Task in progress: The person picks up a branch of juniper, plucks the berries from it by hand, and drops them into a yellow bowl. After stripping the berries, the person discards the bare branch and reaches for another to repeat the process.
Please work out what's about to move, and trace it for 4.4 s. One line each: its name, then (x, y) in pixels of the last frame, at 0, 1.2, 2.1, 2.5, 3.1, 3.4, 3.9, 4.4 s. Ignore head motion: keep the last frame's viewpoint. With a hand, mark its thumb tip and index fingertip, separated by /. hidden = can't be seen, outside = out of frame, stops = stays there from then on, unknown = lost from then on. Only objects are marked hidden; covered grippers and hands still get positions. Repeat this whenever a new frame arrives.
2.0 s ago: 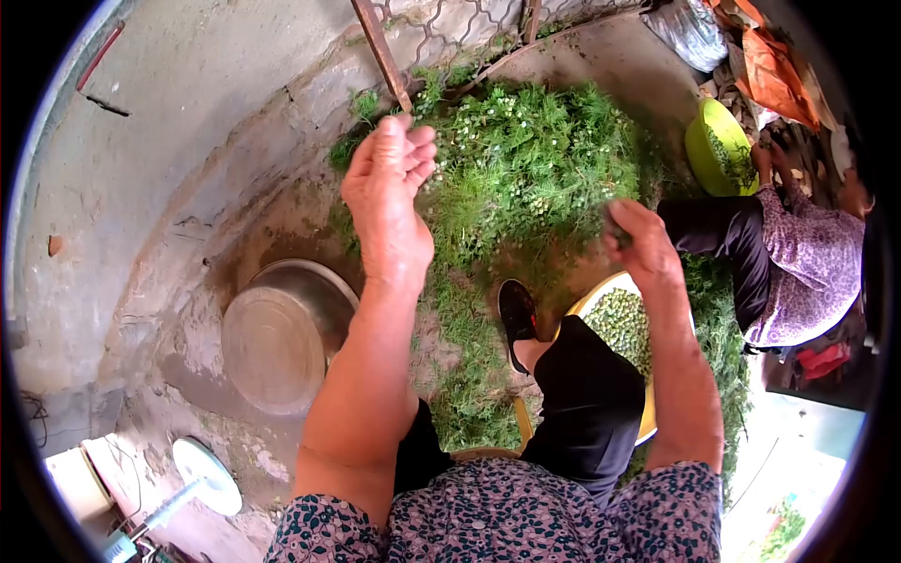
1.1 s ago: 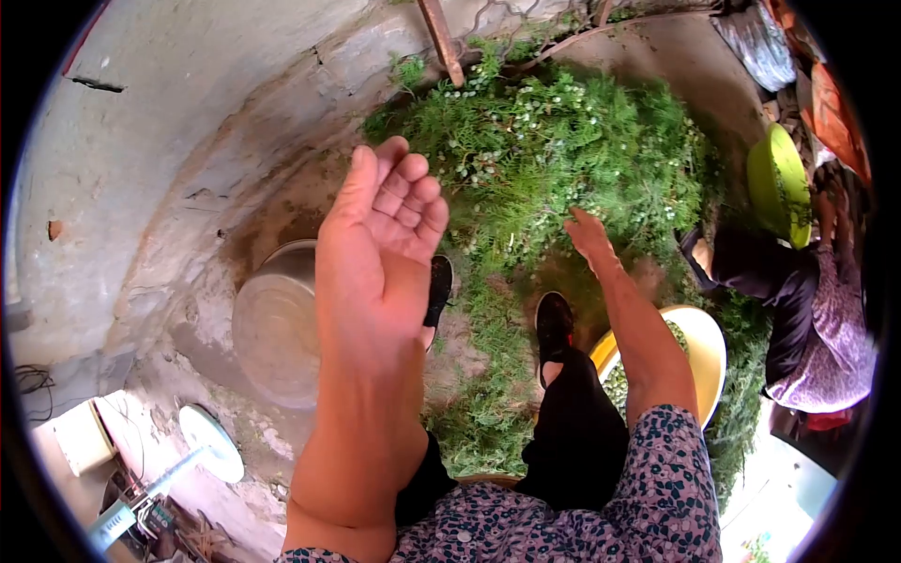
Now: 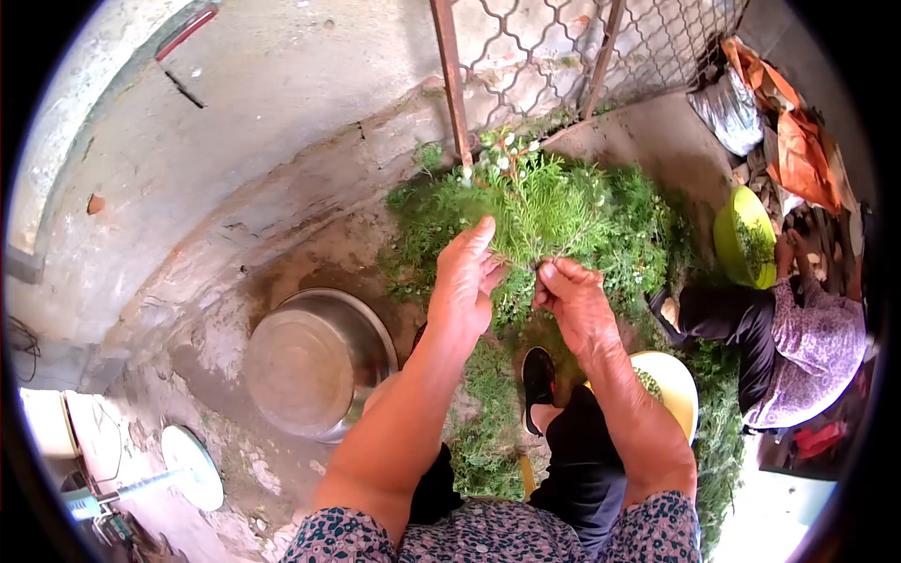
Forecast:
juniper branch with berries: (532, 204) (541, 234) (568, 253) (571, 256) (565, 255) (565, 257) (571, 263) (580, 265)
left hand: (487, 219)/(496, 225) (534, 248)/(525, 231) (561, 271)/(556, 242) (553, 271)/(562, 262) (550, 271)/(557, 265) (560, 271)/(558, 258) (553, 277)/(561, 260) (561, 285)/(562, 260)
right hand: (545, 268)/(535, 267) (592, 261)/(592, 248) (579, 274)/(576, 266) (579, 279)/(573, 265) (596, 273)/(583, 258) (582, 276)/(575, 265) (593, 274)/(586, 255) (596, 278)/(584, 265)

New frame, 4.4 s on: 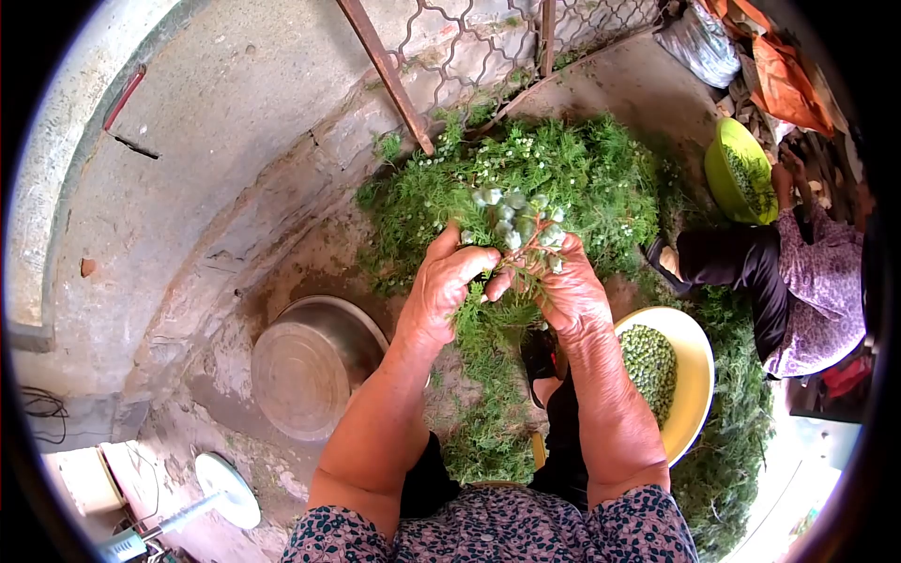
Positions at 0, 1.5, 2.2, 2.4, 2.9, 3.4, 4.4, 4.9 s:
juniper branch with berries: (500, 239) (490, 244) (491, 243) (491, 244) (481, 240) (463, 237) (469, 241) (450, 238)
left hand: (491, 263)/(491, 235) (497, 248)/(501, 245) (487, 246)/(491, 251) (490, 247)/(491, 256) (483, 248)/(488, 261) (464, 236)/(466, 247) (473, 240)/(479, 247) (457, 240)/(462, 246)
right hand: (523, 251)/(510, 238) (519, 243)/(512, 222) (514, 245)/(508, 227) (516, 242)/(509, 230) (517, 253)/(511, 251) (542, 237)/(535, 216) (511, 243)/(512, 223) (553, 232)/(554, 210)

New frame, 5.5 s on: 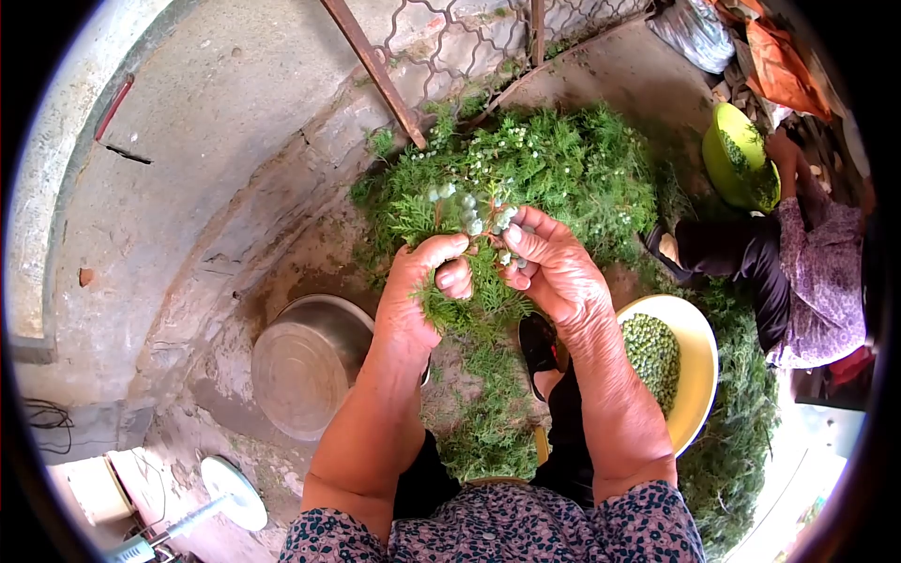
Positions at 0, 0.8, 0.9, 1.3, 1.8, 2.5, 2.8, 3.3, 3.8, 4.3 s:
juniper branch with berries: (458, 236) (432, 232) (433, 233) (436, 233) (455, 234) (473, 256) (482, 267) (482, 269) (455, 252) (465, 256)
left hand: (457, 238)/(467, 246) (436, 227)/(445, 237) (439, 228)/(448, 236) (441, 231)/(447, 237) (468, 236)/(476, 241) (447, 267)/(465, 233) (454, 264)/(468, 231) (455, 268)/(467, 244) (448, 260)/(437, 240) (447, 262)/(445, 249)
right hand: (512, 222)/(502, 218) (528, 217)/(526, 210) (513, 227)/(515, 215) (540, 204)/(537, 206) (526, 210)/(524, 211) (575, 192)/(569, 189) (512, 234)/(508, 218) (512, 223)/(511, 218) (467, 270)/(468, 253) (463, 272)/(464, 264)

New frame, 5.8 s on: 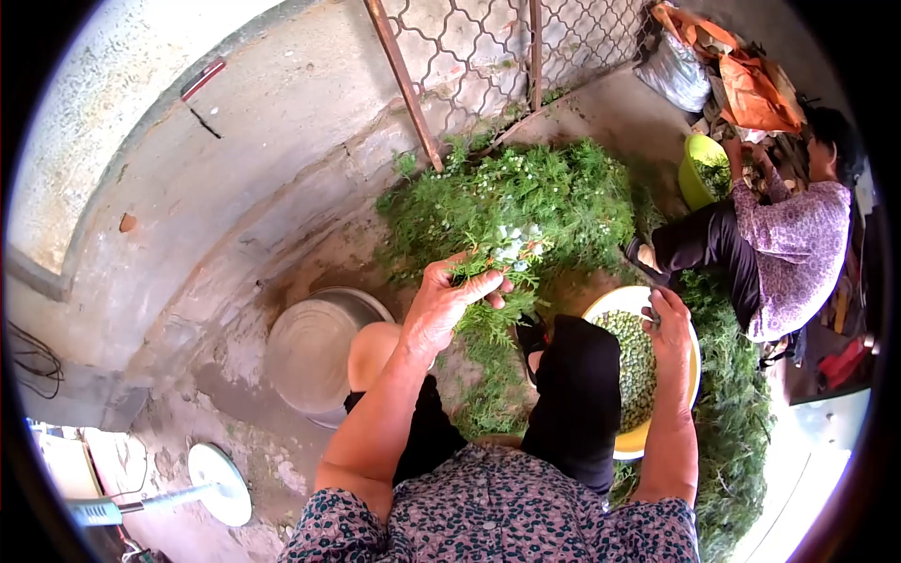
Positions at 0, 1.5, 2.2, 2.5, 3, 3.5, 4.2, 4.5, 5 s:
juniper branch with berries: (500, 270) (496, 386) (511, 370) (515, 372) (524, 377) stops
left hand: (499, 275)/(504, 268) (494, 377)/(492, 363) (527, 382)/(519, 352) (531, 388)/(526, 356) (536, 398)/(524, 352) (530, 396)/(529, 366) (541, 391)/(534, 356) (549, 391)/(542, 358) (539, 389)/(533, 364)
right hand: (657, 293)/(654, 286) (527, 418)/(524, 408) (553, 397)/(566, 380) (537, 389)/(539, 379) (549, 383)/(552, 373) (534, 393)/(543, 375) (553, 383)/(558, 376) (569, 378)/(570, 374) (580, 374)/(570, 375)

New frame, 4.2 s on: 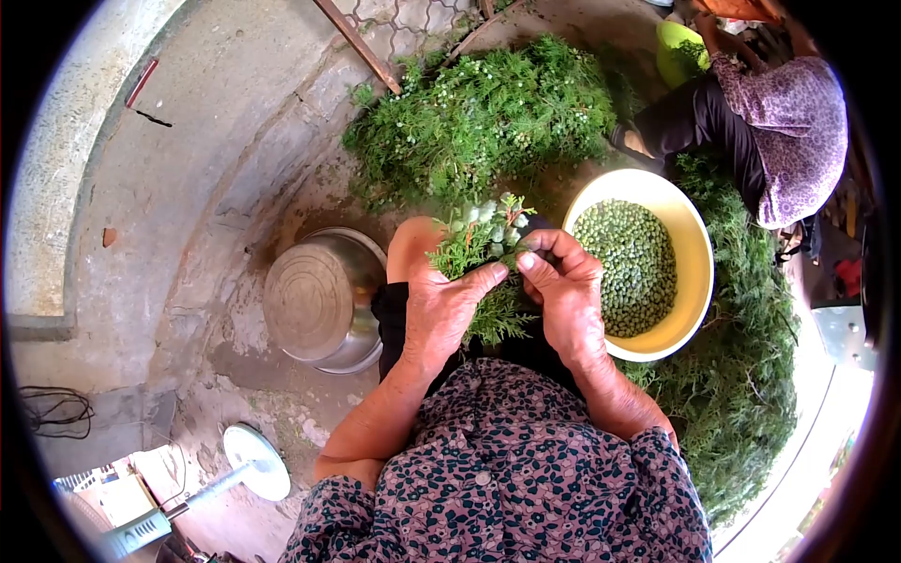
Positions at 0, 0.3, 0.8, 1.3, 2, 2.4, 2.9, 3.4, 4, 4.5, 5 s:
juniper branch with berries: (481, 260) (485, 259) (479, 257) (488, 264) (493, 261) (496, 259) (491, 261) (487, 261) (469, 262) (491, 268) (494, 276)
left hand: (504, 269)/(485, 228) (510, 265)/(492, 226) (501, 267)/(487, 238) (508, 273)/(497, 235) (517, 274)/(494, 223) (515, 267)/(500, 231) (513, 273)/(498, 237) (514, 272)/(487, 226) (477, 264)/(468, 238) (508, 267)/(498, 240) (502, 277)/(500, 259)
right hand: (518, 259)/(524, 249) (537, 249)/(538, 245) (549, 243)/(539, 247) (533, 244)/(525, 251) (549, 249)/(541, 243) (594, 232)/(585, 226) (516, 266)/(519, 258) (529, 262)/(529, 255) (663, 229)/(658, 228) (538, 250)/(536, 230) (556, 248)/(554, 219)

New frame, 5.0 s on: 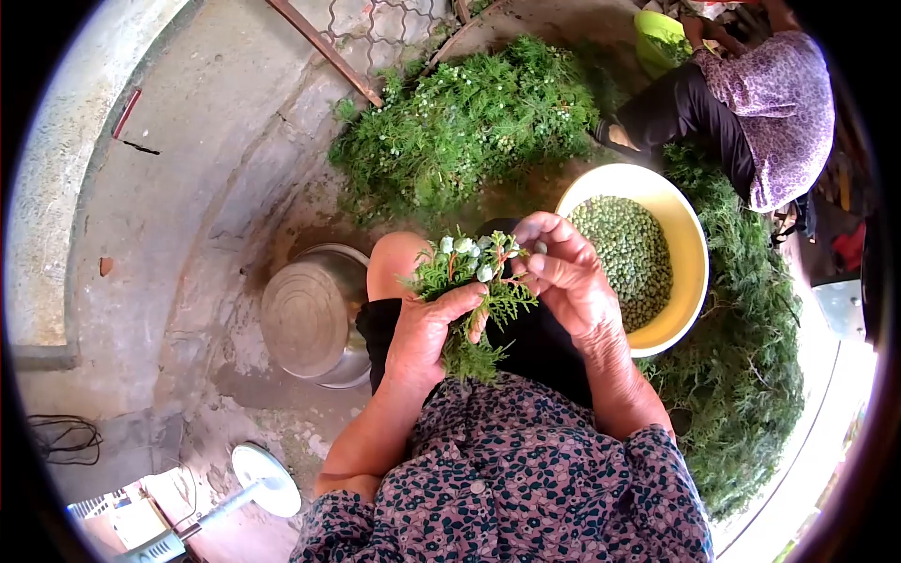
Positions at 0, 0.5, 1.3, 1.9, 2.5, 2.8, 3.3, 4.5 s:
left hand: (480, 289)/(477, 271) (486, 300)/(487, 284) (483, 295)/(487, 280) (485, 294)/(492, 284) (479, 291)/(454, 256) (482, 289)/(460, 256) (480, 290)/(474, 276) (479, 286)/(481, 271)
right hand: (533, 255)/(529, 226) (514, 281)/(507, 246) (597, 243)/(595, 222) (573, 255)/(565, 239) (548, 250)/(550, 241) (503, 288)/(505, 261) (554, 260)/(547, 254) (512, 283)/(504, 259)

